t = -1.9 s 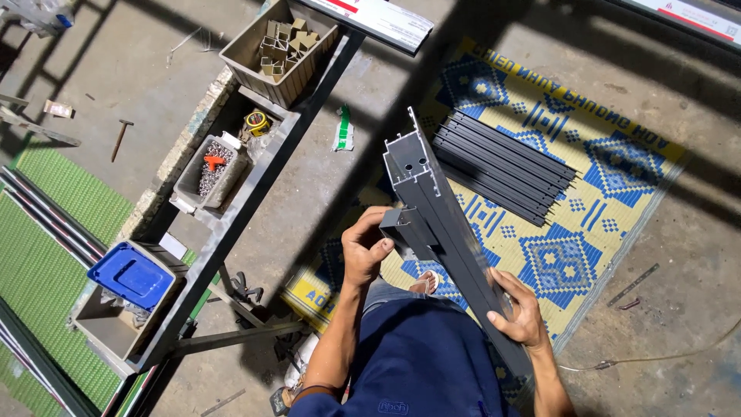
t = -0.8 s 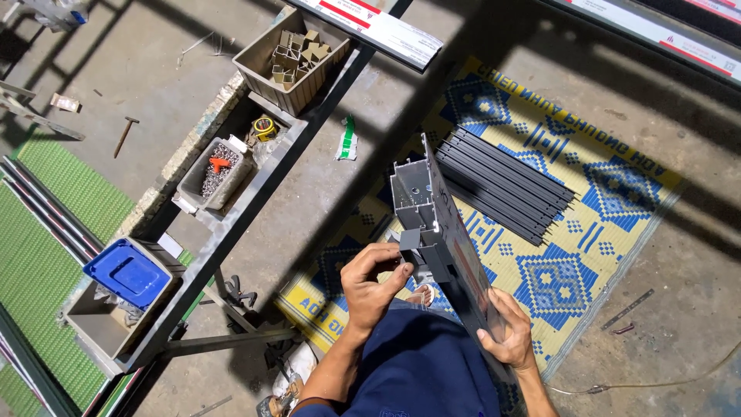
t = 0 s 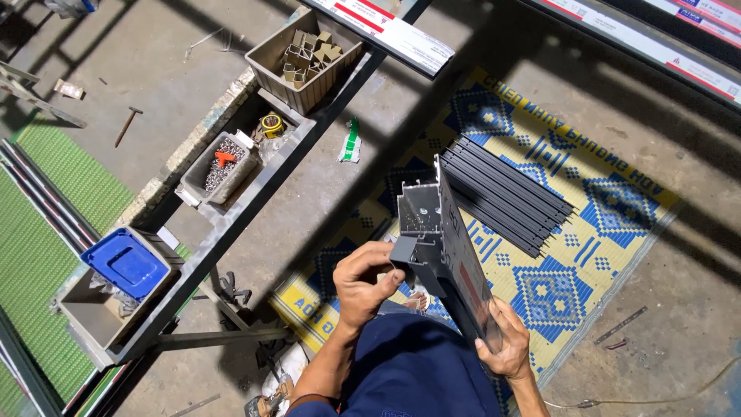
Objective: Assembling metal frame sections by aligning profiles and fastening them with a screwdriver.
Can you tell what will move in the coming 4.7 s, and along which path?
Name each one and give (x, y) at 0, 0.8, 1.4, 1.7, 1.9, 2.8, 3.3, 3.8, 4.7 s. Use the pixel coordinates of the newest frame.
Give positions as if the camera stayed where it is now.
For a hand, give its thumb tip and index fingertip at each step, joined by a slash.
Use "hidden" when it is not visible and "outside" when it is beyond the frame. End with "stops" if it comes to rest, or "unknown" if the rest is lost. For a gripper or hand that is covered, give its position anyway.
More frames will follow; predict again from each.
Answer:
long grey aluminium profile: (456, 265) (454, 287) (441, 310) (436, 314) (437, 315) (435, 326) (435, 249) (450, 280) (441, 299)
short grey aluminium profile piece: (413, 258) (363, 283) (351, 308) (344, 315) (342, 319) (341, 338) (419, 268) (436, 241) (399, 203)
left hand: (403, 271)/(399, 263) (343, 298)/(358, 275) (337, 289)/(342, 293) (329, 296)/(335, 298) (320, 313)/(329, 304) (317, 335)/(332, 310) (412, 276)/(401, 276) (434, 267)/(392, 213) (405, 228)/(384, 188)
right hand: (478, 339)/(492, 304) (465, 342)/(489, 310) (467, 340)/(486, 320) (468, 339)/(482, 322) (468, 338)/(484, 323) (472, 338)/(482, 325) (460, 325)/(475, 287) (458, 309)/(458, 268) (449, 304)/(443, 274)

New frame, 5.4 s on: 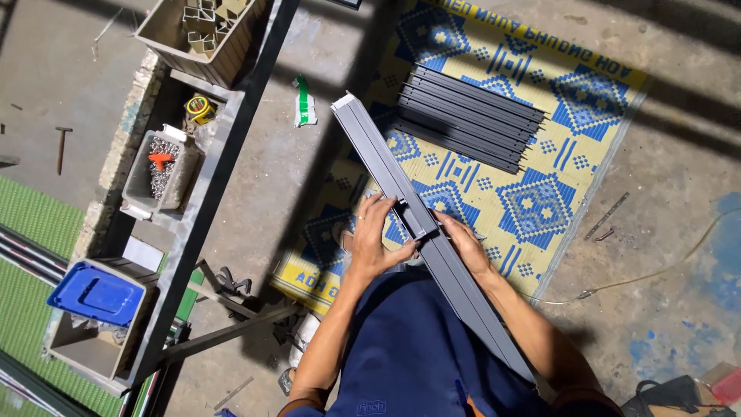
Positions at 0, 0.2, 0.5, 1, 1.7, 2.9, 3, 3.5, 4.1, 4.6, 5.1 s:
long grey aluminium profile: (430, 237) (428, 237) (431, 236) (430, 239) (432, 236) (425, 234) (425, 234) (425, 243) (426, 250) (428, 256) (428, 256)
short grey aluminium profile piece: (413, 218) (407, 212) (412, 209) (412, 220) (430, 241) (427, 241) (428, 241) (401, 221) (394, 235) (391, 223) (385, 212)
left hand: (418, 244)/(395, 201) (409, 237)/(378, 187) (413, 240)/(382, 187) (421, 243)/(384, 193) (435, 269)/(404, 213) (431, 264)/(407, 223) (430, 264)/(406, 223) (406, 240)/(379, 204) (407, 258)/(375, 215) (401, 244)/(370, 205) (394, 232)/(361, 194)
right hand: (444, 220)/(425, 209) (443, 225)/(428, 214) (445, 224)/(431, 213) (442, 225)/(429, 214) (446, 223)/(433, 213) (441, 220)/(427, 209) (442, 218)/(428, 208) (437, 227)/(423, 212) (430, 237)/(422, 214) stops

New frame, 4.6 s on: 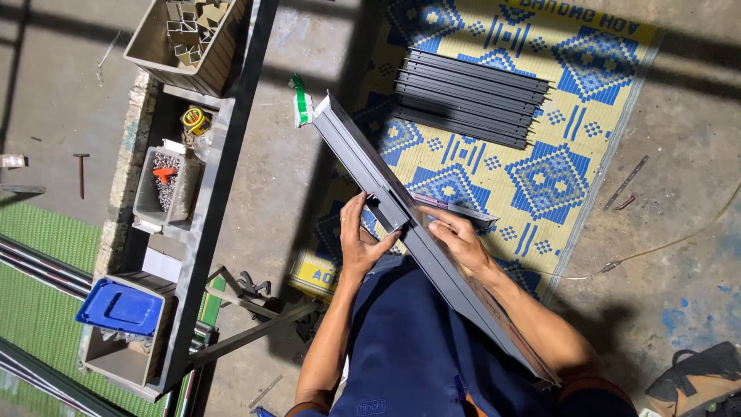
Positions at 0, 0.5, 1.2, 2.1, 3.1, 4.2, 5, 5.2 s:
long grey aluminium profile: (428, 241) (427, 242) (425, 239) (421, 222) (330, 211) (304, 211) (359, 179) (374, 177)
short grey aluminium profile piece: (387, 212) (381, 201) (365, 183) (413, 225) (291, 183) (260, 208) (340, 193) (358, 185)
left hand: (400, 232)/(364, 196) (391, 221)/(354, 186) (377, 205)/(338, 171) (419, 250)/(389, 208) (299, 205)/(269, 168) (264, 230)/(240, 204) (341, 222)/(311, 184) (370, 212)/(335, 168)
right hand: (430, 222)/(419, 204) (427, 223)/(416, 205) (429, 221)/(418, 206) (433, 206)/(420, 195) (347, 207)/(342, 197) (317, 195)/(312, 188) (375, 158)/(365, 154) (386, 151)/(375, 146)

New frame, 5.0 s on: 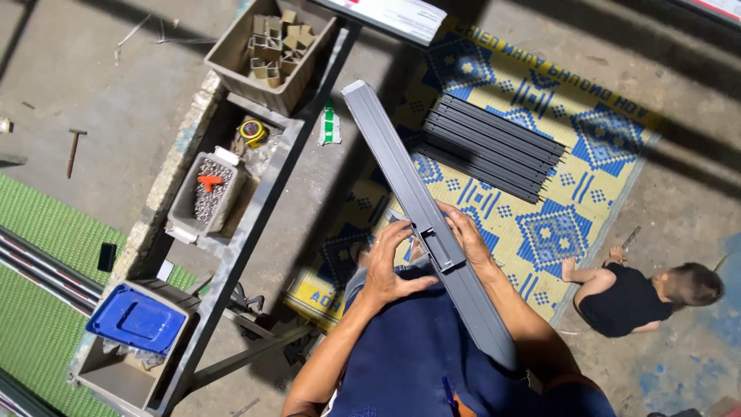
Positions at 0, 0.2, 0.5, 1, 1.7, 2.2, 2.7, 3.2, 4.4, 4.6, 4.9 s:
long grey aluminium profile: (430, 226) (444, 226) (452, 224) (463, 227) (464, 237) (464, 230) (465, 231) (464, 229) (457, 232) stops
short grey aluminium profile piece: (441, 248) (460, 243) (483, 259) (477, 240) (446, 220) (469, 239) (472, 239) (468, 240) stops
left hand: (438, 278)/(412, 234) (468, 272)/(439, 222) (490, 282)/(469, 235) (485, 264)/(462, 223) (454, 240)/(416, 201) (476, 263)/(441, 218) (460, 256)/(423, 219) (449, 244)/(426, 218) (475, 255)/(433, 212) stops
right hand: (454, 210)/(436, 201) (464, 205)/(447, 195) (469, 201)/(452, 192) (477, 202)/(455, 193) (478, 218)/(455, 205) (482, 216)/(458, 201) (482, 234)/(461, 199) (482, 230)/(458, 199) (475, 215)/(456, 197) stops

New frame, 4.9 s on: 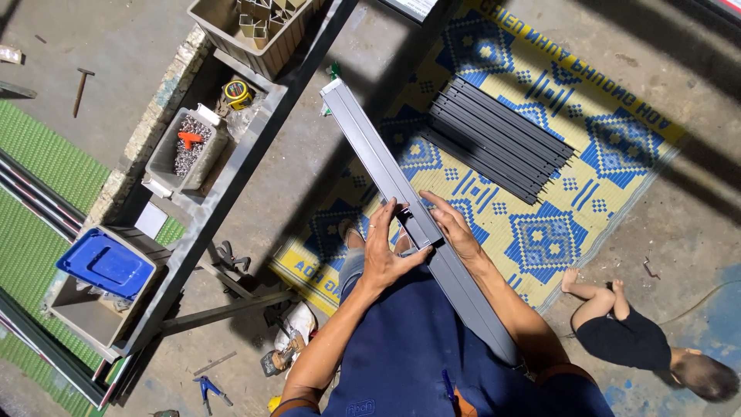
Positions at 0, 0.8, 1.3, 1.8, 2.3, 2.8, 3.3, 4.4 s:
long grey aluminium profile: (419, 225) (417, 224) (414, 222) (416, 214) (413, 215) (413, 214) (420, 210) (417, 270)
short grey aluminium profile piece: (420, 228) (420, 225) (425, 223) (436, 223) (433, 224) (441, 216) (442, 221) (352, 177)
left hand: (429, 249)/(392, 200) (427, 249)/(391, 202) (424, 250)/(388, 206) (396, 243)/(374, 204) (402, 229)/(392, 204) (405, 233)/(398, 224) (424, 248)/(396, 204) (315, 166)/(321, 161)
right hand: (437, 208)/(424, 190) (433, 206)/(420, 191) (432, 207)/(418, 193) (432, 212)/(418, 190) (433, 210)/(416, 192) (432, 208)/(411, 193) (441, 200)/(424, 188) (410, 317)/(433, 285)

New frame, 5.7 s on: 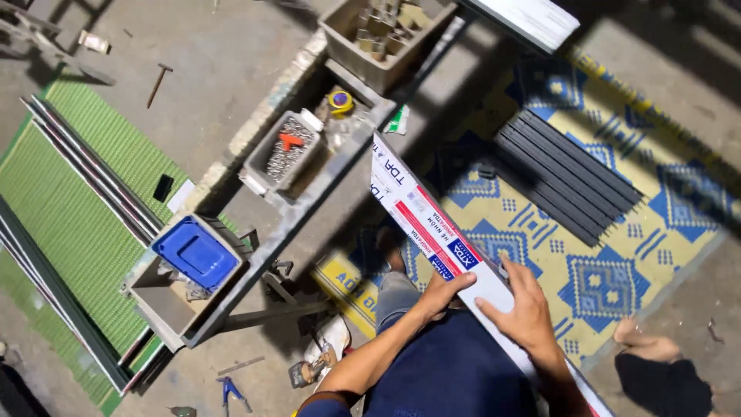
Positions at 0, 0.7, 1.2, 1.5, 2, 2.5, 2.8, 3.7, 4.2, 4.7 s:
long grey aluminium profile: (484, 284) (561, 102) (522, 254) (502, 282) (500, 278) (479, 224) (454, 205) (411, 178) (399, 185) (384, 182)
small metal fastener: hidden hidden hidden hidden hidden hidden hidden hidden (343, 121) (301, 116)
left hand: (471, 278)/(469, 263) (423, 220)/(436, 182) (418, 247)/(423, 198) (448, 256)/(465, 220) (409, 175)/(412, 157) (340, 136)/(343, 131) (357, 127)/(359, 122) (346, 130)/(352, 121) (338, 123)/(342, 119) (296, 122)/(296, 112)
right hand: (477, 301)/(500, 259) (450, 211)/(503, 195) (474, 294)/(478, 271) (476, 291)/(499, 235) (487, 292)/(507, 255) (461, 249)/(484, 213) (435, 227)/(462, 198) (407, 205)/(417, 155) (393, 205)/(408, 166) (379, 202)/(395, 159)

